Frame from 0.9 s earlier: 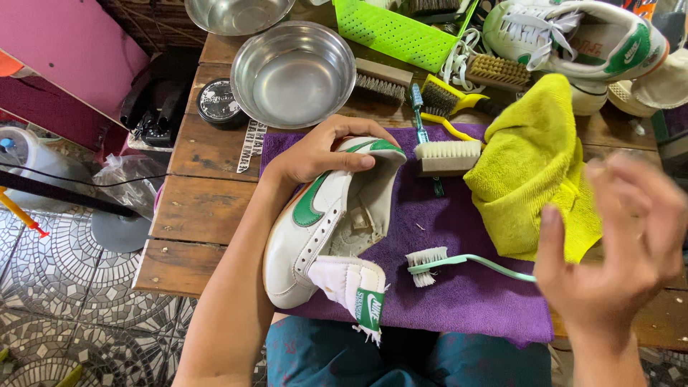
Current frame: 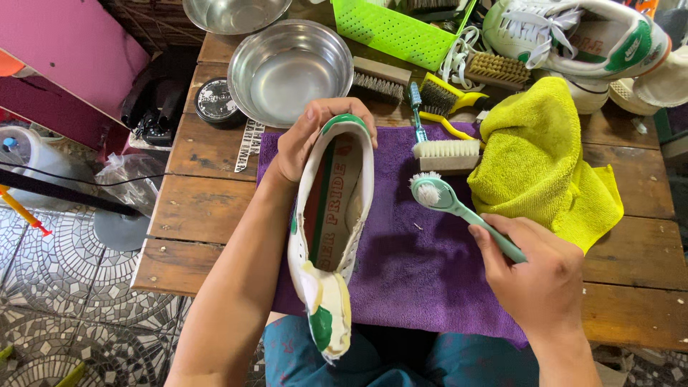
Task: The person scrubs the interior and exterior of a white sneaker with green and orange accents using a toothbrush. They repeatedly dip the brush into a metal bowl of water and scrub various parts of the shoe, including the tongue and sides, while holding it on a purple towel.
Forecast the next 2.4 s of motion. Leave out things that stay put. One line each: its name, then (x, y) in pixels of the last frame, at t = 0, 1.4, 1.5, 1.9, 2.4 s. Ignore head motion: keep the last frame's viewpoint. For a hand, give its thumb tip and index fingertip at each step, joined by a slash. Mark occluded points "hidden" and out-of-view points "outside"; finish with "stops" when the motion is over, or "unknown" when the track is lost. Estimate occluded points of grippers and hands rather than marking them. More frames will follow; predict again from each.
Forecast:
white and green unlaced sneaker: (330, 228) (331, 189) (330, 191) (328, 190) (333, 194)
mint green toothbrush-style brush: (469, 215) (346, 83) (339, 81) (334, 86) (346, 84)
left hand: (317, 108)/(371, 140) (304, 218)/(247, 209) (308, 215)/(263, 207) (280, 239)/(256, 207) (280, 228)/(282, 193)
right hand: (476, 225)/(481, 224) (389, 79)/(388, 101) (378, 75)/(377, 95) (371, 81)/(375, 98) (372, 77)/(380, 96)

